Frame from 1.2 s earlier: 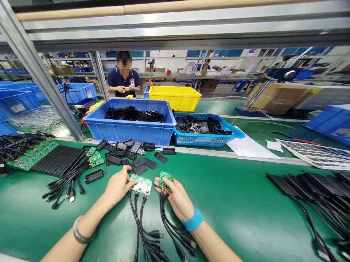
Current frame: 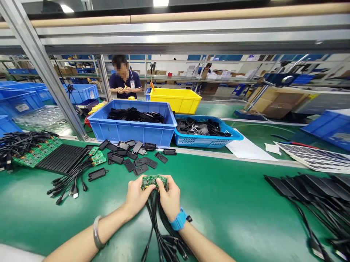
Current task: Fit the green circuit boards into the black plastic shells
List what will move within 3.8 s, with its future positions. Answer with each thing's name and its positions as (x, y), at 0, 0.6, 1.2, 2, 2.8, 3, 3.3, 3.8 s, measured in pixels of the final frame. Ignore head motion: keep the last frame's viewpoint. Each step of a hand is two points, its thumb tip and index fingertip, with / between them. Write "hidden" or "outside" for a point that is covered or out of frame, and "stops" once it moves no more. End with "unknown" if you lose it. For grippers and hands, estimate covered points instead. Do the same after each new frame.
bunch of green circuit boards with cables: (151, 182) (150, 180) (153, 182) (121, 169) (93, 164) stops
green circuit board with black cables: hidden (164, 181) (164, 184) (175, 179) (156, 185) (154, 172) (151, 172) (146, 178)
black plastic shell: hidden hidden hidden hidden hidden (133, 164) (144, 180) (144, 180)
left hand: (154, 184)/(152, 184) (155, 184)/(153, 177) (153, 185)/(155, 189) (122, 181)/(122, 166) (121, 160)/(125, 151) (140, 167)/(137, 163) (144, 174)/(148, 172) (146, 181)/(144, 167)
right hand: (158, 178)/(158, 181) (160, 176)/(154, 174) (155, 180)/(156, 179) (174, 169)/(164, 174) (170, 188)/(170, 193) (166, 181)/(167, 187) (162, 182)/(162, 187) (158, 188)/(158, 193)

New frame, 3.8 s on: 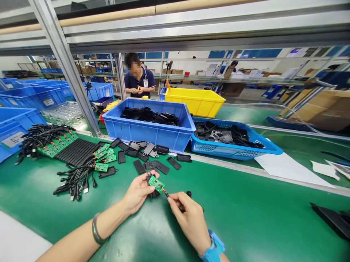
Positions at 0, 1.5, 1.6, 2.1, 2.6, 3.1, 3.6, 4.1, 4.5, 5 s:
green circuit board with black cables: (156, 184) (154, 189) (154, 189) (153, 189) (144, 179) (150, 185) (160, 190) (161, 193) (162, 190) (202, 184)
black plastic shell: (154, 186) (153, 190) (153, 190) (152, 190) (145, 180) (152, 185) (159, 193) (160, 195) (161, 191) hidden
flat black plastic cover: (161, 167) (161, 167) (161, 167) (161, 167) (161, 168) (172, 178) (165, 195) (161, 192) (162, 189) hidden
green circuit board with black cables: (101, 167) (101, 167) (101, 167) (101, 167) (101, 167) (101, 167) (101, 167) (101, 167) (101, 167) (97, 160)
left hand: (156, 188)/(155, 172) (158, 184)/(154, 178) (158, 184)/(154, 179) (156, 184)/(153, 182) (150, 175)/(150, 175) (157, 198)/(160, 184) (168, 213)/(168, 195) (167, 208)/(169, 186) (167, 210)/(162, 178) (100, 161)/(102, 158)
right hand: (170, 198)/(169, 203) (161, 201)/(164, 212) (161, 200)/(164, 212) (161, 196)/(161, 207) (164, 176)/(163, 172) (180, 178)/(176, 174) (169, 188)/(168, 185) (168, 186)/(165, 183) (163, 190)/(162, 179) (199, 186)/(198, 171)

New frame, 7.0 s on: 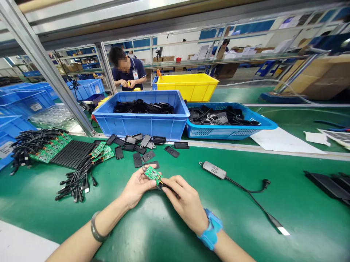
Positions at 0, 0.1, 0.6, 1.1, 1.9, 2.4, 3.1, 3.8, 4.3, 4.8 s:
green circuit board with black cables: (153, 175) (153, 174) (151, 178) (151, 180) (144, 174) (155, 177) (158, 180) (159, 177) (197, 165) (199, 167)
black plastic shell: (151, 178) (151, 178) (151, 180) (150, 180) (144, 175) (155, 178) (158, 181) (158, 178) hidden hidden
flat black plastic cover: (172, 151) (172, 151) (172, 151) (172, 151) (170, 150) (164, 174) (159, 178) (159, 176) hidden hidden
green circuit board with black cables: hidden hidden hidden hidden hidden hidden hidden hidden (99, 150) (141, 166)
left hand: (157, 182)/(155, 166) (157, 181)/(155, 165) (154, 173)/(154, 170) (153, 173)/(152, 169) (149, 169)/(150, 169) (164, 191)/(161, 173) (165, 191)/(165, 177) (168, 194)/(164, 170) (102, 156)/(102, 155) (134, 161)/(133, 162)
right hand: (166, 187)/(159, 181) (165, 188)/(158, 181) (161, 191)/(158, 186) (156, 190)/(159, 201) (171, 154)/(168, 153) (168, 174)/(165, 161) (164, 174)/(164, 168) (162, 176)/(160, 170) (186, 174)/(180, 164) (148, 205)/(138, 194)

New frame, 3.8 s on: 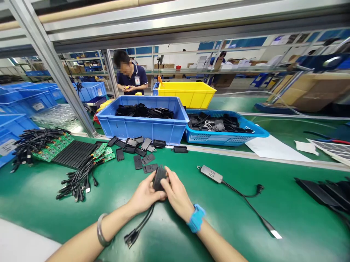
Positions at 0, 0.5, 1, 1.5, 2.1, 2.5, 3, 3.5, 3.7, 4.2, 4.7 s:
green circuit board with black cables: (160, 178) (195, 169) stops
green circuit board with black cables: hidden (101, 150) (143, 168) (157, 169) (153, 171) (150, 174) (149, 179) (152, 177) (155, 178) (154, 178) (153, 180)
black plastic shell: hidden hidden (120, 152) (120, 159) (152, 175) (149, 176) (149, 179) (151, 179) (150, 177) (152, 179) (152, 181)
left hand: (168, 196)/(164, 173) (104, 157)/(103, 156) (136, 163)/(135, 163) (125, 162)/(119, 162) (153, 175)/(155, 166) (152, 173)/(153, 167) (153, 174)/(152, 171) (155, 177)/(153, 167) (156, 181)/(156, 168) (156, 183)/(156, 167) (155, 177)/(157, 173)
right hand: (162, 178)/(160, 172) (185, 177)/(180, 167) (149, 204)/(140, 194) (166, 180)/(165, 176) (166, 185)/(160, 176) (163, 189)/(155, 179) (156, 191)/(160, 203) (156, 188)/(159, 199) (162, 184)/(167, 198) (161, 187)/(167, 200) (158, 190)/(164, 203)

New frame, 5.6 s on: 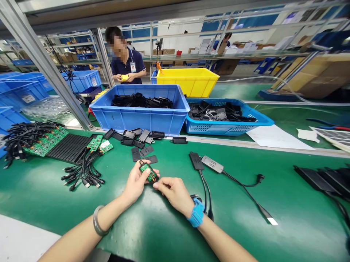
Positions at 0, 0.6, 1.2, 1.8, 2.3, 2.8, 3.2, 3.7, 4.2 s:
green circuit board with black cables: (213, 164) (213, 164) (213, 164) (213, 164) (213, 164) (213, 164) (213, 164) (181, 159) (179, 167)
green circuit board with black cables: (196, 162) (196, 162) (196, 162) (196, 162) (196, 162) (186, 164) (177, 166) (174, 167) (173, 172)
green circuit board with black cables: (149, 173) (141, 166) (148, 166) (156, 175) (158, 176) (192, 157) (169, 175) (169, 175) (167, 178)
black plastic shell: (148, 175) (141, 167) (149, 167) (156, 176) (158, 178) hidden hidden hidden hidden
flat black plastic cover: (150, 159) (150, 159) (167, 157) (157, 173) (158, 175) hidden hidden hidden hidden
left hand: (152, 168)/(150, 164) (146, 161)/(146, 162) (155, 175)/(153, 163) (164, 191)/(163, 173) (165, 187)/(163, 169) (162, 190)/(161, 165) (158, 185)/(164, 168) (159, 181)/(166, 167) (157, 180)/(162, 165)
right hand: (153, 183)/(156, 194) (152, 174)/(154, 181) (171, 161)/(167, 148) (162, 171)/(164, 166) (161, 170)/(160, 170) (183, 163)/(183, 150) (185, 172)/(179, 156) (179, 166)/(180, 155) (166, 187)/(173, 160)

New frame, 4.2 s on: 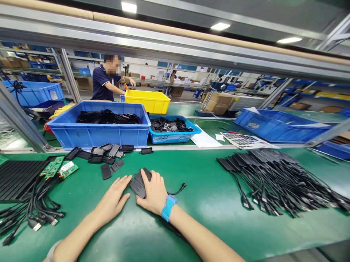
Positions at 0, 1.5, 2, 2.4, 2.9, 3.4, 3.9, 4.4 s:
green circuit board with black cables: hidden hidden hidden (52, 165) (47, 169) (115, 173) (121, 193) (128, 174)
black plastic shell: hidden hidden hidden hidden hidden (94, 158) (104, 173) (123, 180)
left hand: (128, 193)/(132, 176) (121, 195)/(125, 179) (123, 188)/(124, 175) (62, 179)/(61, 173) (45, 176)/(43, 172) (95, 163)/(97, 161) (111, 167)/(112, 166) (123, 179)/(124, 170)
right hand: (138, 197)/(142, 169) (233, 159)/(247, 152) (154, 177)/(151, 166) (130, 194)/(126, 188) (128, 196)/(123, 193) (146, 171)/(136, 168) (138, 194)/(135, 195) (143, 182)/(141, 181)

